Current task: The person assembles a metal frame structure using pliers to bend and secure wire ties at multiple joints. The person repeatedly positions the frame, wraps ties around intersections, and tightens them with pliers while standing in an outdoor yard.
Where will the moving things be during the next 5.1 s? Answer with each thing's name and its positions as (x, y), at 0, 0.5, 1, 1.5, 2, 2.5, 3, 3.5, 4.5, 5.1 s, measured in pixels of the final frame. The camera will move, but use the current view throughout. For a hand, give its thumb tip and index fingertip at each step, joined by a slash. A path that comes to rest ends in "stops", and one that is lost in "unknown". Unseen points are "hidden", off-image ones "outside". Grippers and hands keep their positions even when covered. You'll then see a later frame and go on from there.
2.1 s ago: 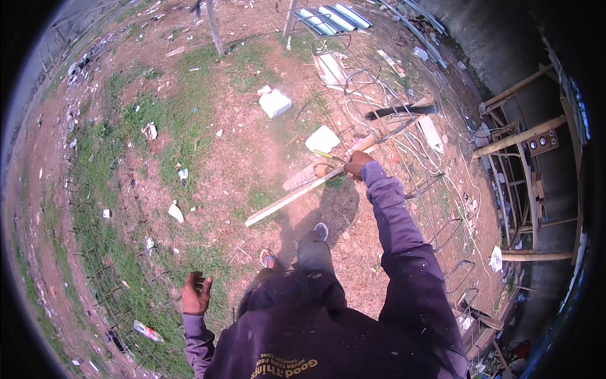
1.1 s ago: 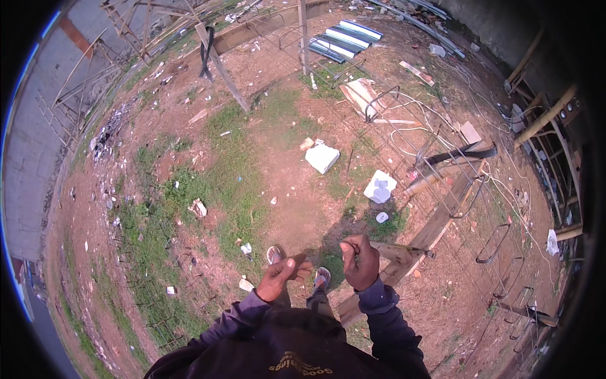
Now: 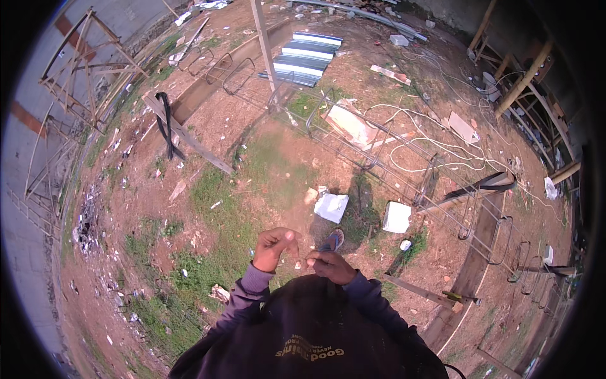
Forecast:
thin metal tie wire: (299, 252) (300, 162) (331, 157) (382, 185) (358, 171) (359, 174) (350, 172) (352, 165) (359, 169) (373, 164)
left hand: (291, 232)/(299, 239) (295, 149)/(298, 154) (329, 123)/(333, 119) (364, 126)/(363, 123) (380, 127)/(375, 133) (357, 154)/(355, 153) (349, 156)/(352, 158) (351, 156)/(355, 155) (367, 164)/(351, 164) (369, 165)/(354, 165)
right hand: (309, 263)/(303, 268) (306, 170)/(295, 177) (331, 158)/(325, 155) (375, 181)/(380, 182) (350, 171)/(366, 163) (359, 190)/(366, 193) (340, 180)/(342, 185) (347, 175)/(345, 174) (357, 169)/(348, 174) (379, 166)/(384, 166)

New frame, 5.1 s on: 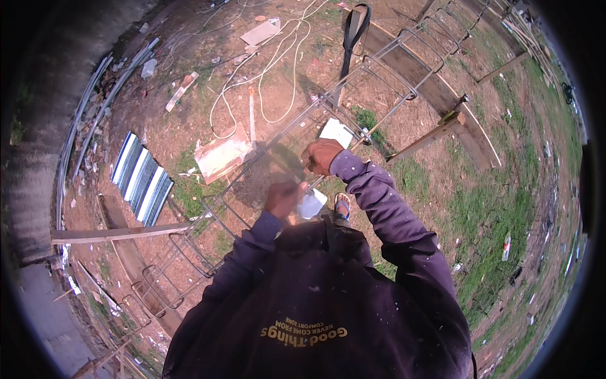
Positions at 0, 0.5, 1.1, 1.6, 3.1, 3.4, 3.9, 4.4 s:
pliers with yellow-green handles: (454, 110) (454, 110) (454, 110) (454, 110) (492, 90) (363, 197) (334, 195) (335, 206)
thin metal tie wire: (305, 176) (316, 180) (320, 197) (317, 182) (304, 191) (316, 182) hidden hidden
left hand: (306, 183)/(300, 199) (306, 182)/(302, 198) (309, 185)/(305, 198) (311, 187)/(302, 194) (307, 189)/(301, 197) (311, 182)/(305, 193) (318, 172)/(311, 185) (319, 171)/(312, 182)
right hand: (308, 169)/(309, 163) (327, 179)/(329, 169) (335, 213)/(331, 206) (324, 184)/(324, 181) (494, 84)/(487, 78) (367, 200)/(349, 191) (360, 184)/(346, 166) (353, 188)/(360, 184)

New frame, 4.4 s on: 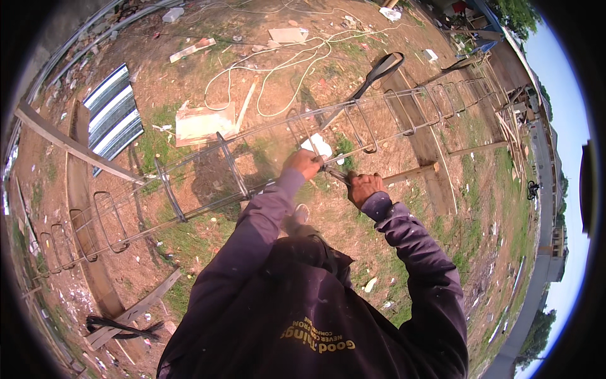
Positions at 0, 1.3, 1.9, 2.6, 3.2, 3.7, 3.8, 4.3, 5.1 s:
pliers with yellow-green handles: (350, 181) (333, 200) (336, 202) (341, 192) (340, 188) (339, 199) (338, 194) (326, 210) (398, 181)
thin metal tie wire: hidden (314, 169) (315, 168) (316, 167) (317, 167) (316, 167) (317, 168) (305, 187) (389, 171)
left hand: (326, 158)/(313, 167) (316, 161)/(302, 168) (316, 162)/(304, 167) (315, 161)/(302, 168) (318, 160)/(304, 167) (316, 162)/(302, 170) (317, 160)/(300, 169) (313, 184)/(304, 188) (354, 132)/(346, 136)
right hand: (351, 182)/(356, 181) (330, 207)/(334, 209) (336, 212)/(338, 214) (346, 206)/(352, 195) (349, 207)/(358, 191) (338, 215)/(344, 205) (341, 209)/(350, 194) (331, 222)/(329, 218) (392, 178)/(390, 172)

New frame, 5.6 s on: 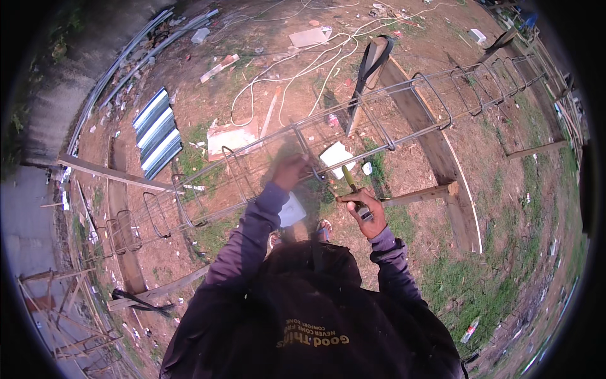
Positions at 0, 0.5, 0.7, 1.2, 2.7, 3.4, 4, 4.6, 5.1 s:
pliers with yellow-green handles: (356, 194) (346, 167) (344, 161) (346, 166) stops
thin metal tie wire: (333, 192) (322, 197) (318, 199) (306, 204) (207, 208) (229, 181) (234, 228) (207, 225) (183, 187)
left hand: (306, 155)/(311, 162) (311, 151)/(314, 161) (310, 153)/(312, 162) (302, 188)/(311, 197) (190, 191)/(198, 203) (189, 191)/(186, 184) (183, 179)/(185, 168) (180, 175)/(183, 170) (180, 172)/(181, 173)
right hand: (347, 205)/(345, 199) (346, 173)/(352, 167) (339, 170)/(351, 164) (305, 217)/(306, 208) (219, 211)/(219, 219) (228, 178)/(229, 183) (235, 228)/(236, 232) (205, 237)/(206, 232) (178, 197)/(183, 193)

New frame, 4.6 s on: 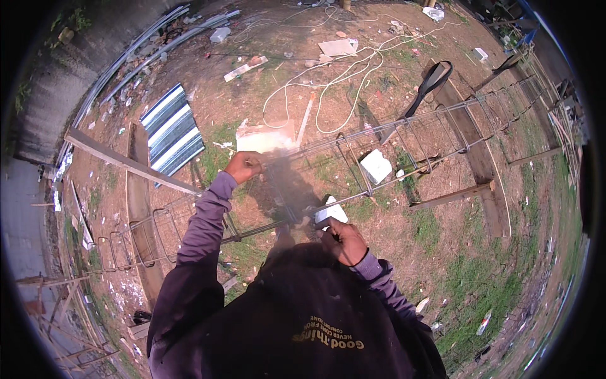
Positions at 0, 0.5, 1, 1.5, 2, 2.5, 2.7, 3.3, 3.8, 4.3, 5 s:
thin metal tie wire: (325, 221) (265, 180) (268, 175) (280, 162) (278, 163) (280, 168) (281, 167) (282, 171) (272, 158) (281, 161) (275, 168)
left hand: (262, 166)/(264, 161) (259, 162)/(259, 164) (270, 163)/(273, 160) (271, 164)/(273, 159) (270, 173)/(274, 161) (271, 171)/(273, 162) (270, 172)/(272, 162) (272, 171)/(276, 162) (277, 169)/(277, 161) (278, 169)/(276, 162) (275, 172)/(273, 164)
right hand: (322, 234)/(321, 229) (262, 191)/(267, 186) (270, 181)/(269, 182) (288, 158)/(289, 154) (285, 161)/(293, 155) (292, 172)/(290, 157) (295, 184)/(289, 164) (294, 185)/(289, 172) (273, 154)/(275, 152) (292, 157)/(289, 155) (377, 132)/(384, 137)

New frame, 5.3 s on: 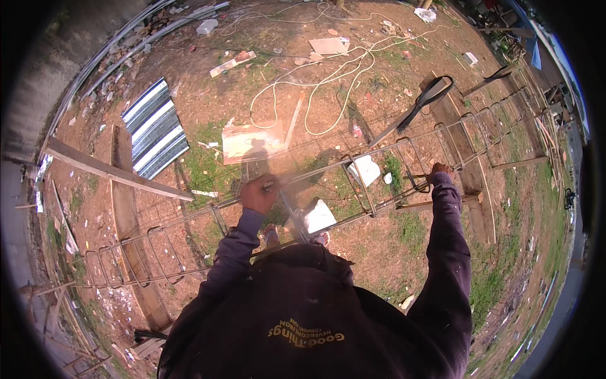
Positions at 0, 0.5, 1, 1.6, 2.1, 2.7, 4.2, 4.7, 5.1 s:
pliers with yellow-green handles: (423, 181) (440, 168) (459, 144) (351, 122) (300, 148) (293, 141) (278, 149) (262, 153) (268, 141)
left hand: (282, 180)/(273, 178) (273, 171)/(270, 181) (279, 189)/(273, 179) (275, 197)/(272, 184) (276, 192)/(275, 186) (262, 172)/(263, 173) (297, 123)/(286, 130) (277, 121)/(269, 128) (280, 107)/(276, 117)
right hand: (429, 176)/(435, 169) (441, 162)/(448, 161) (475, 131)/(479, 133) (343, 127)/(341, 113) (294, 144)/(300, 133) (286, 134)/(280, 142) (260, 177)/(258, 152) (255, 173)/(250, 158) (251, 157)/(254, 148)

